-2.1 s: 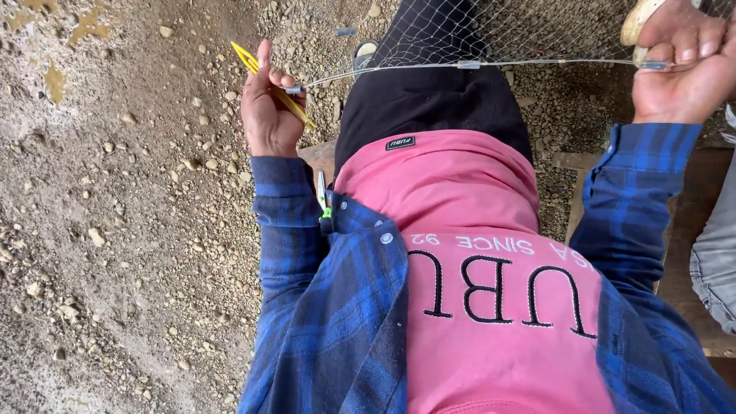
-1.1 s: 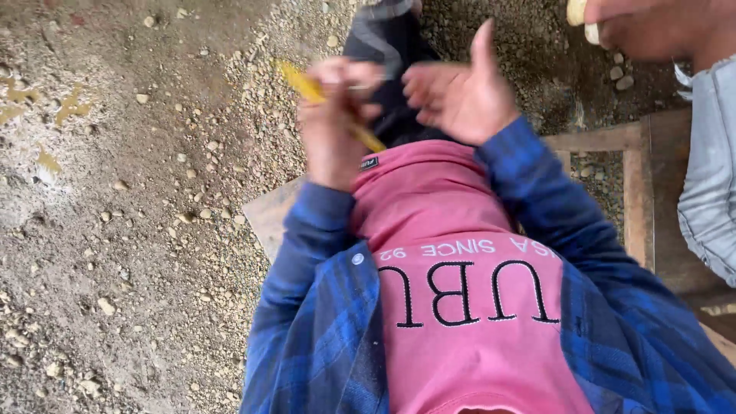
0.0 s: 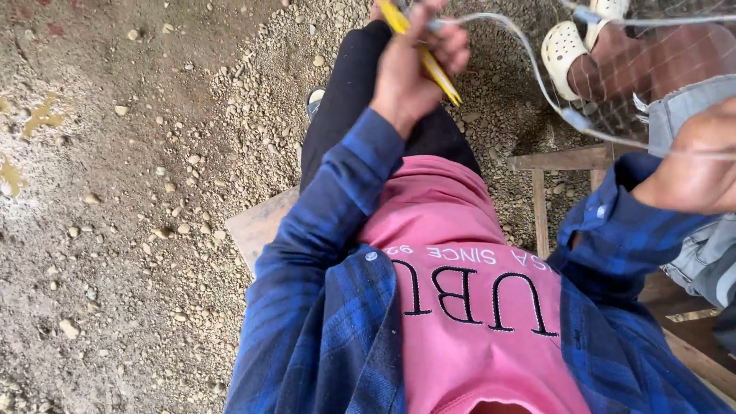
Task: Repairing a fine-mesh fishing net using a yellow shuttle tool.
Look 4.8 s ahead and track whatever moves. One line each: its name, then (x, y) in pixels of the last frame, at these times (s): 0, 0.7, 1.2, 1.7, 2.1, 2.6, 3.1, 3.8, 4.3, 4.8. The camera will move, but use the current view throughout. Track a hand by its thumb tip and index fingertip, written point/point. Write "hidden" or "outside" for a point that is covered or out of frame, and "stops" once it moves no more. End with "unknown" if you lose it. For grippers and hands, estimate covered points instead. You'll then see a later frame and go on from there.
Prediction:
yellow netting shuttle: (421, 51) (422, 117) (276, 67) (228, 116) (229, 126) (244, 137) (252, 147) (245, 145) (248, 144) (426, 106)
fine-mesh fishing net with weighted line: (575, 80) (546, 57) (478, 51) (414, 45) (396, 52) (403, 65) (413, 69) (410, 44) (420, 32) (453, 27)
left hand: (420, 9)/(436, 12) (436, 88)/(463, 88) (243, 34)/(243, 15) (203, 88)/(201, 79) (211, 98)/(208, 90) (229, 109)/(229, 103) (242, 119)/(239, 110) (229, 118)/(226, 109) (236, 117)/(234, 111) (453, 83)/(455, 77)

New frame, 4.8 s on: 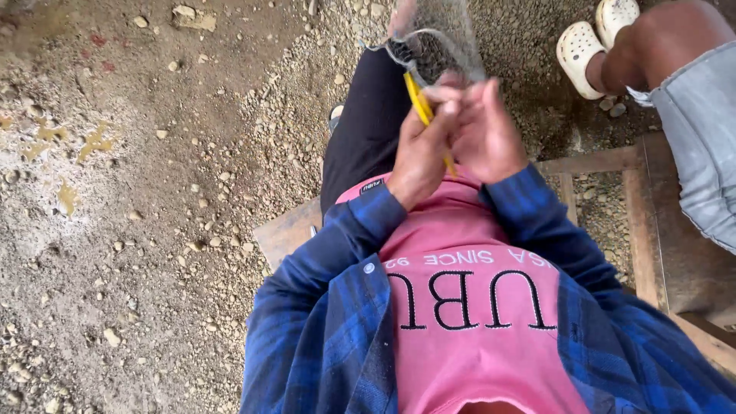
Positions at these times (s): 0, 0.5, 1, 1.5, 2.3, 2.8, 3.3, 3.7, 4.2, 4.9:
yellow netting shuttle: (428, 120) (431, 102) (368, 71) (375, 46) (353, 31) (267, 60) (228, 80) (230, 111) (248, 143) (249, 153)
fine-mesh fishing net with weighted line: (449, 46) (556, 53) (568, 49) (581, 50) (523, 42) (463, 32) (443, 62) (425, 46) (409, 57) (417, 61)
left hand: (452, 97)/(454, 91) (437, 70)/(453, 62) (369, 31)/(375, 24) (368, 7)/(375, 5) outside (241, 34)/(249, 26) (216, 37)/(222, 25) (195, 79)/(206, 78) (229, 119)/(232, 114) (230, 130)/(231, 125)
right hand: (494, 85)/(447, 87) outside outside outside outside outside outside (727, 19)/outside (666, 15)/outside (662, 15)/outside

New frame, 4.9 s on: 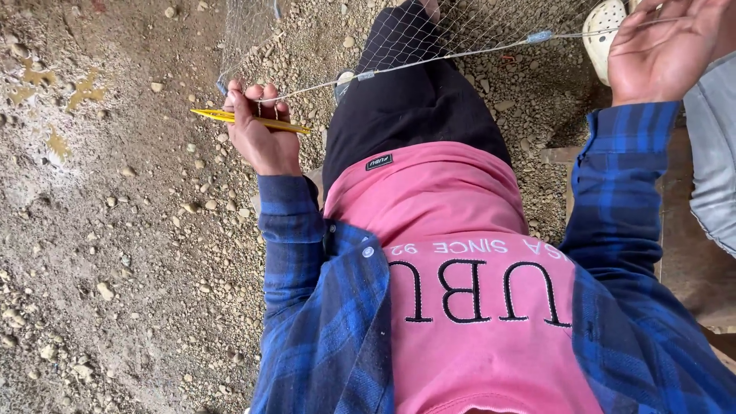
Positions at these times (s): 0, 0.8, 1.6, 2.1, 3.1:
yellow netting shuttle: (252, 121) (271, 116) (464, 83) (357, 94) (142, 116)
fine-mesh fishing net with weighted line: (443, 32) (423, 23) (576, 8) (557, 17) (414, 38)
left hand: (232, 93)/(234, 88) (254, 85)/(259, 78) (483, 47)/(502, 38) unknown
right hand: (720, 1)/outside (715, 4)/outside outside outside outside

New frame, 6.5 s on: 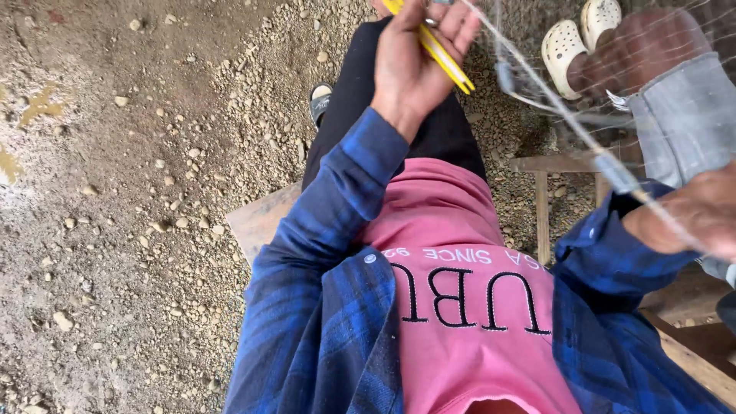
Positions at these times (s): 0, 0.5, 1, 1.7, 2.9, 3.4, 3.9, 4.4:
yellow netting shuttle: (428, 40) (382, 102) (236, 122) (281, 108) (299, 133) (285, 133) (284, 127) (293, 125)
fine-mesh fishing net with weighted line: (587, 98) (538, 87) (481, 74) (437, 60) (413, 85) (414, 76) (417, 74) (419, 67)
left hand: outside (364, 50)/(379, 40) (207, 95)/(229, 79) (269, 70)/(281, 71) (287, 104)/(296, 101) (269, 104)/(275, 102) (273, 100)/(278, 98) (281, 97)/(289, 97)
right hand: outside (654, 83)/(666, 82) outside (624, 55)/(593, 19) (568, 65)/(546, 79) (563, 69)/(536, 65) (573, 65)/(548, 59) (589, 63)/(570, 40)

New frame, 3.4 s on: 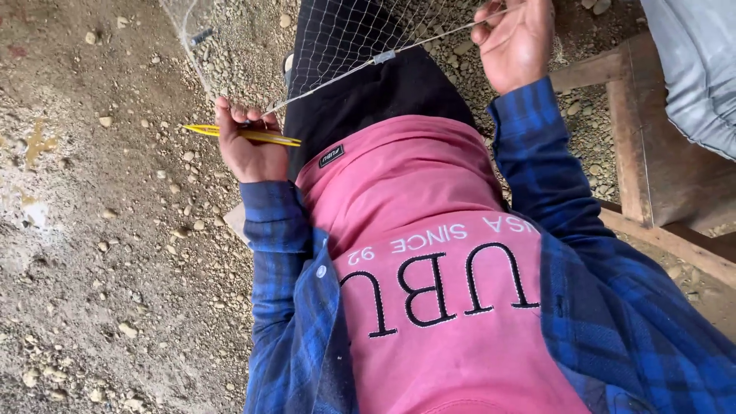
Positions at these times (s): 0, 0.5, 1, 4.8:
yellow netting shuttle: (244, 135) (236, 132) (243, 129) outside
fine-mesh fishing net with weighted line: (362, 37) (362, 34) (363, 25) outside
left hand: (218, 108)/(222, 104) (214, 105)/(219, 103) (219, 101)/(229, 99) outside

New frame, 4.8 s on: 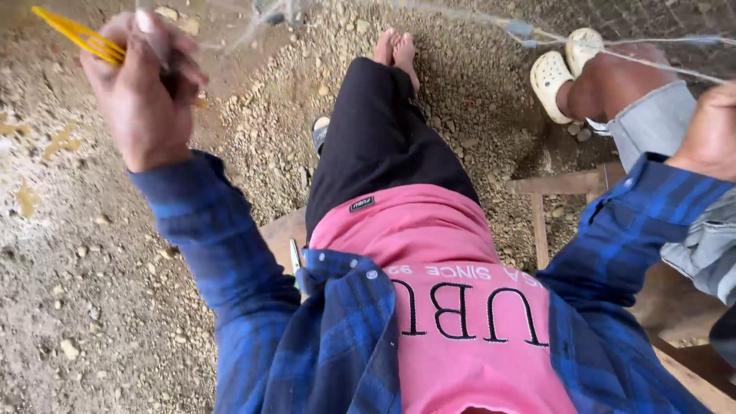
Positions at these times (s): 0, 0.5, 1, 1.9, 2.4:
yellow netting shuttle: (113, 54) (399, 49) (431, 78) (433, 132) (328, 93)
fine-mesh fishing net with weighted line: (495, 21) (569, 104) (592, 76) (551, 108) (460, 80)
left hand: (145, 13)/(173, 46) outside/(432, 2) (412, 22)/(449, 37) (450, 97)/(481, 111) (292, 60)/(304, 54)

